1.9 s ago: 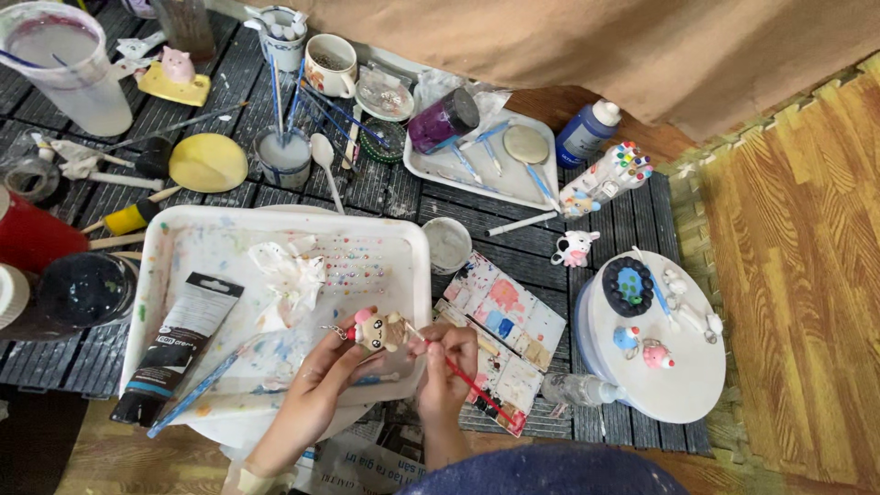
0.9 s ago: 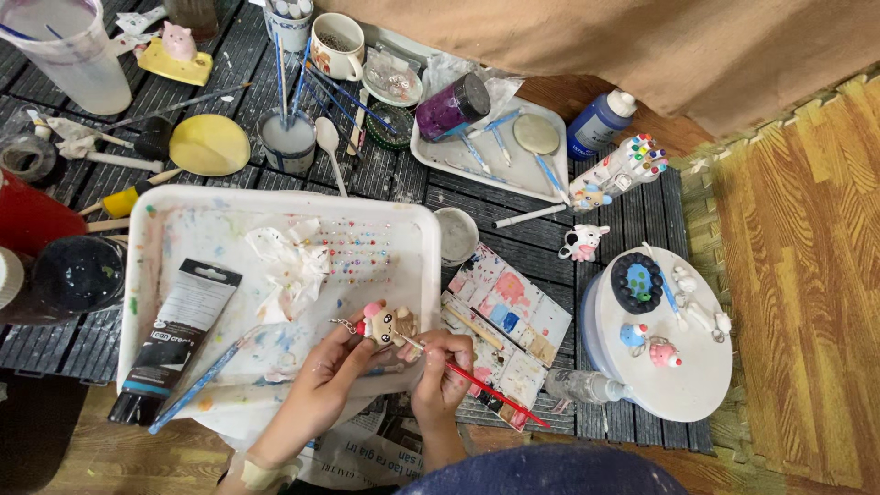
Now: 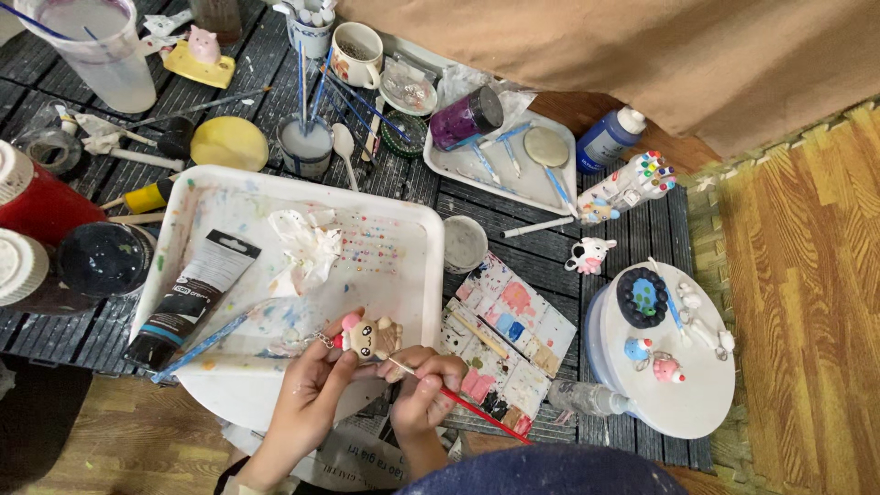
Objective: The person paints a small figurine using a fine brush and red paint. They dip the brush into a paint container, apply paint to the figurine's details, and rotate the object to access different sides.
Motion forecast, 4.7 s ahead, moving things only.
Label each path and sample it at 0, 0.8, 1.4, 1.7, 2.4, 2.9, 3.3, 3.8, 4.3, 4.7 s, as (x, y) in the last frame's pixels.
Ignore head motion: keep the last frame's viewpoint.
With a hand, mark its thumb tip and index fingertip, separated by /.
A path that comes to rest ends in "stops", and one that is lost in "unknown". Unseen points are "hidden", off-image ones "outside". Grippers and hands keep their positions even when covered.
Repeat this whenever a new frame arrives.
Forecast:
small bear figurine keychain: (369, 338) (363, 342) (363, 342) (362, 342) (362, 344) (362, 344) (358, 351) (347, 327) (358, 311) (385, 325)
fine red paintbrush: (461, 400) (458, 387) (458, 387) (458, 387) (458, 387) (458, 386) (464, 366) (476, 357) stops
left hand: (352, 356)/(357, 315) (353, 362)/(352, 320) (351, 362)/(352, 321) (351, 363)/(351, 320) (352, 363)/(351, 322) (352, 364)/(351, 324) (339, 368)/(349, 331) (329, 329)/(355, 306) (336, 319)/(339, 315) (367, 343)/(368, 308)
right hand: (430, 376)/(423, 369) (416, 358)/(409, 360) (414, 357)/(407, 360) (414, 357)/(407, 360) (414, 358)/(406, 361) (415, 357)/(407, 360) (443, 345)/(426, 365) (461, 331)/(445, 337) (438, 338)/(437, 339) (448, 347)/(441, 349)

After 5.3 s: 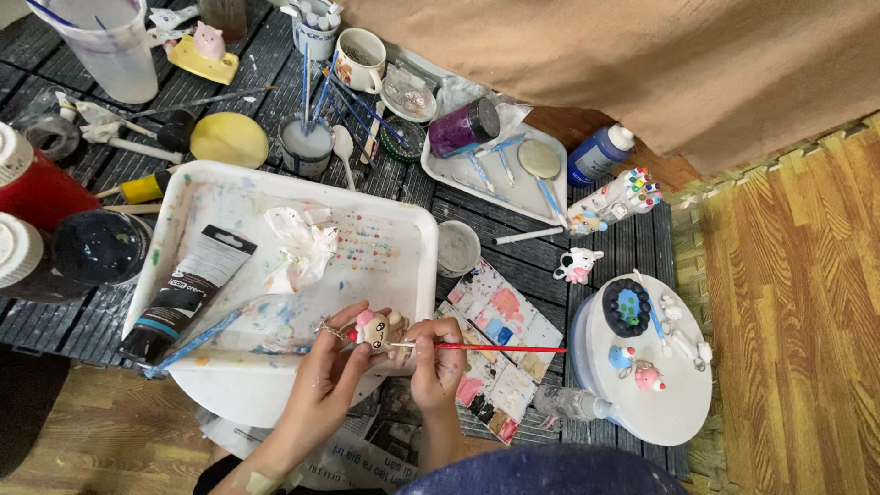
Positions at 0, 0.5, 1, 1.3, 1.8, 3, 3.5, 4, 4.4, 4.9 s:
fine red paintbrush: (478, 346) (477, 348) (476, 366) (476, 359) (476, 356) (476, 360) (478, 357) (472, 363) stops
left hand: (367, 350)/(367, 303) (367, 350)/(367, 305) (369, 355)/(357, 316) (373, 358)/(357, 320) (371, 356)/(358, 319) (372, 357)/(358, 319) (371, 361)/(353, 324) stops

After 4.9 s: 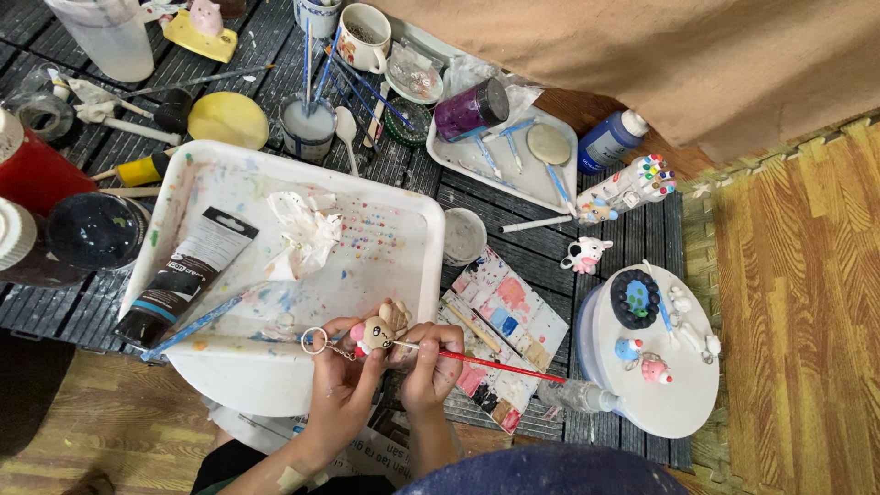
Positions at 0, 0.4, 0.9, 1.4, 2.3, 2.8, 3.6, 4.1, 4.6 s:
small bear figurine keychain: (377, 331) (377, 332) (376, 331) (378, 331) (353, 317) (369, 322) (371, 316) (361, 314) (361, 314)
fine red paintbrush: (478, 362) (479, 361) (480, 361) (481, 361) (485, 347) (484, 344) (481, 342) (486, 347) (449, 283)
left hand: (380, 354)/(362, 321) (380, 354)/(362, 321) (378, 354)/(361, 321) (380, 354)/(362, 319) (347, 312)/(363, 295) (379, 303)/(387, 304) (372, 297)/(380, 286) (335, 340)/(339, 297) (335, 378)/(319, 338)
right hand: (430, 340)/(425, 342) (430, 339)/(425, 339) (431, 337)/(425, 339) (432, 337)/(427, 338) (445, 334)/(439, 339) (443, 331)/(436, 334) (442, 328)/(432, 330) (444, 331)/(436, 335) (393, 292)/(392, 303)

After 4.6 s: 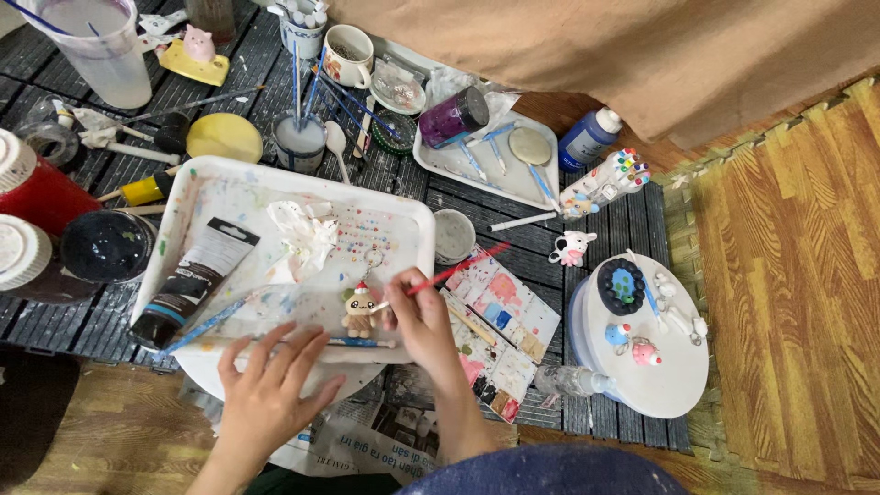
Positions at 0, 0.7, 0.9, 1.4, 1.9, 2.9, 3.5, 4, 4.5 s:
fine red paintbrush: (441, 276) (389, 228) (390, 227) (391, 229) (396, 229) (414, 230) (517, 348) (535, 385) (522, 381)
left hand: (337, 371)/(320, 333) (333, 370)/(322, 321) (332, 370)/(321, 323) (332, 370)/(321, 323) (332, 370)/(323, 324) (331, 369)/(321, 323) (318, 369)/(318, 352) (303, 395)/(306, 386) (285, 404)/(289, 403)
right hand: (389, 288)/(388, 299) (360, 268)/(368, 281) (361, 268)/(369, 282) (362, 268)/(368, 279) (365, 265)/(367, 279) (384, 256)/(381, 268) (464, 327)/(466, 329) (495, 348)/(485, 350) (481, 349)/(475, 349)

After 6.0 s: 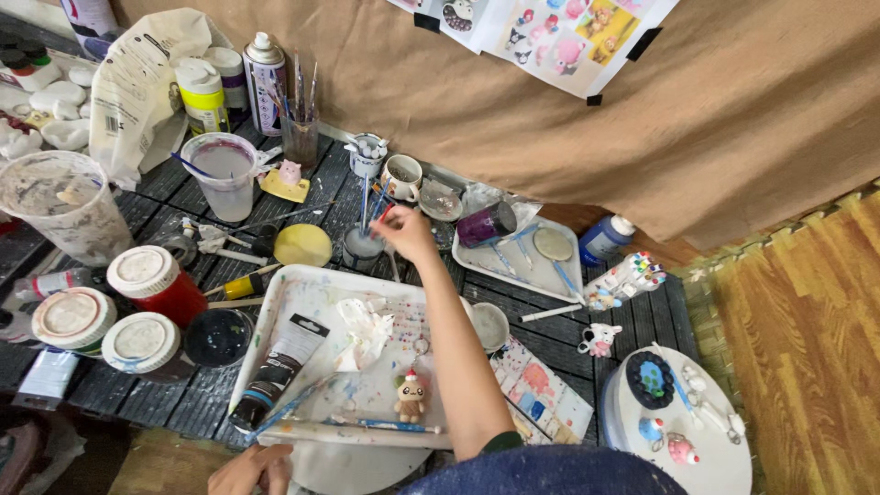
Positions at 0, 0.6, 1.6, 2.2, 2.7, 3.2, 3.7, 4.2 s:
fine red paintbrush: (381, 217) (405, 225) stops
left hand: (275, 457)/(282, 450) (251, 424)/(263, 402) (470, 429)/(473, 392) (444, 446)/(447, 435) (451, 462)/(467, 441) (477, 476)/(472, 472) (470, 473)/(472, 466) (368, 416)/(377, 406)
right hand: (374, 222)/(383, 224) (434, 223)/(442, 218) (461, 451)/(430, 419) (458, 463)/(447, 448) (461, 463)/(456, 455) (510, 486)/(507, 477) outside (612, 467)/(656, 462)

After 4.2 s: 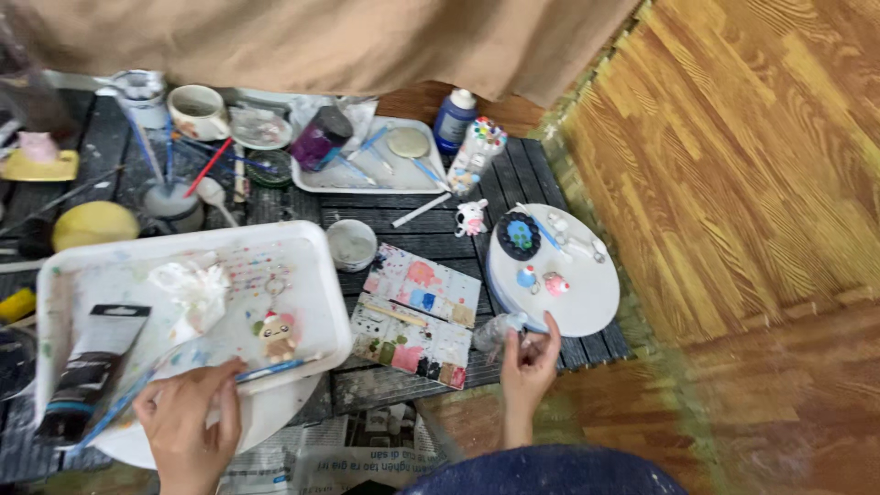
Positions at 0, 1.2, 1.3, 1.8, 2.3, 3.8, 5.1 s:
red paint jar with white lid: outside outside outside outside (355, 426) (243, 475) (38, 423)
left hand: (231, 379)/(233, 366) outside outside outside (354, 430)/(347, 387) outside/(235, 428) (95, 410)/outside
right hand: (510, 336)/(545, 317) (203, 405)/(192, 396) (189, 436)/(176, 431) (269, 407)/(265, 404) (344, 458)/(358, 368) outside/(237, 427) (44, 400)/(21, 360)

